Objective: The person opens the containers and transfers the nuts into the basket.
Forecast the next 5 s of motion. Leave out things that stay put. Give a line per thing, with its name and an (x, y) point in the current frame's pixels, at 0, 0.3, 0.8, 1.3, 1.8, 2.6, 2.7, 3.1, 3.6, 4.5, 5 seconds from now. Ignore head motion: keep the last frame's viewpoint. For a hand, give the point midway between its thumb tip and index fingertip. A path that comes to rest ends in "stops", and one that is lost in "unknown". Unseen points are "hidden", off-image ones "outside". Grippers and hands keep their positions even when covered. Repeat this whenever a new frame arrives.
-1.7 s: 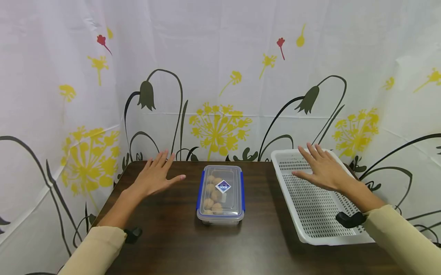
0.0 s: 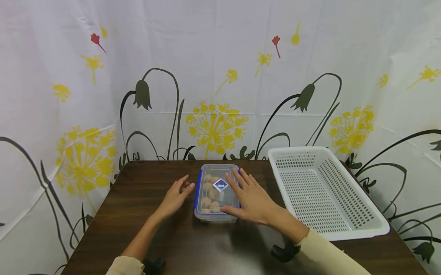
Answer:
left hand: (183, 179) (189, 182) (191, 183) (191, 182) (191, 182) (187, 185) (187, 185) (191, 179) (212, 188) stops
right hand: (216, 190) (211, 189) (206, 189) (205, 191) (205, 191) (206, 191) (207, 190) (216, 187) (229, 182) stops

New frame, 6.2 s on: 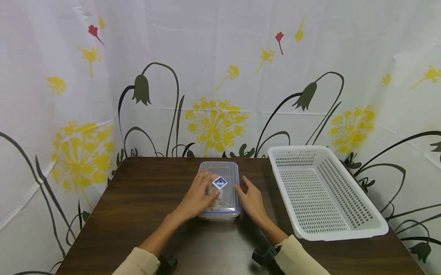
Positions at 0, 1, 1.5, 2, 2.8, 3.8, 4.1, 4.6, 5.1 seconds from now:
clear plastic lid with blue rim: (218, 187) (218, 188) (218, 185) (218, 177) (220, 161) (219, 162) (214, 164) (197, 168) (178, 175)
left hand: (207, 182) (195, 173) (194, 171) (192, 164) (191, 148) (188, 152) (182, 147) (173, 152) (155, 162)
right hand: (230, 180) (225, 175) (226, 173) (227, 165) (227, 151) (229, 152) (220, 157) (201, 168) (180, 180)

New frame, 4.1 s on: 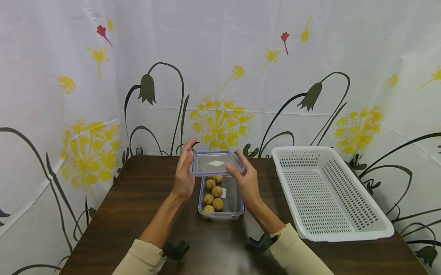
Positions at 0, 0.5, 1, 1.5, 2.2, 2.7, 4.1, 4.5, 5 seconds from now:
clear plastic lid with blue rim: (218, 163) (201, 167) (182, 174) (168, 179) (155, 195) (155, 202) stops
left hand: (186, 146) (177, 151) (160, 161) (147, 166) (138, 178) (139, 185) (164, 179) (186, 189) (199, 194)
right hand: (224, 156) (205, 167) (184, 179) (169, 186) (155, 205) (154, 212) (183, 178) (204, 187) (212, 198)

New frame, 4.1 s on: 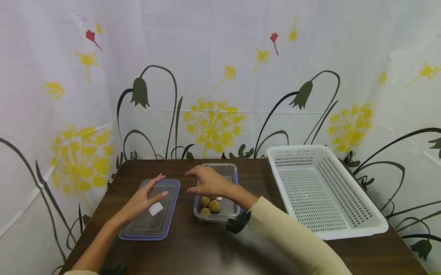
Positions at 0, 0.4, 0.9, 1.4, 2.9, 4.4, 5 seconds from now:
walnut: (214, 206) (214, 206) (214, 206) (214, 205) (220, 193) (275, 160) (287, 169)
left hand: (159, 183) (181, 192) (195, 196) stops
right hand: (179, 182) (200, 190) (208, 200) (207, 205) (213, 193) (268, 163) (278, 171)

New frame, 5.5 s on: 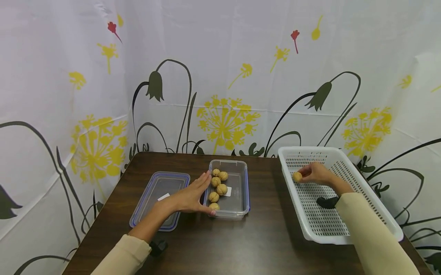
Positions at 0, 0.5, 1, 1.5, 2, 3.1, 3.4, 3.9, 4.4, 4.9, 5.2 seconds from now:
walnut: (214, 207) (214, 207) (214, 207) (214, 207) (214, 207) (214, 207) (214, 207) (214, 206) (213, 207) (216, 204) (220, 199)
right hand: (287, 178) (290, 174) (289, 165) (279, 160) (260, 163) (216, 195) (211, 203) (208, 205) (206, 206) (209, 203) (212, 197)

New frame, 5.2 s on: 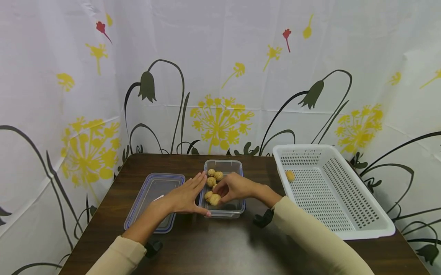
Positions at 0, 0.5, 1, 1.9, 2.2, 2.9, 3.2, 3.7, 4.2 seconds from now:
walnut: (215, 199) (225, 190) (248, 176) (294, 162) (300, 170) (299, 177) stops
right hand: (207, 198) (218, 189) (240, 176) (286, 163) (291, 170) (289, 176) (290, 170) (282, 157) (260, 157)

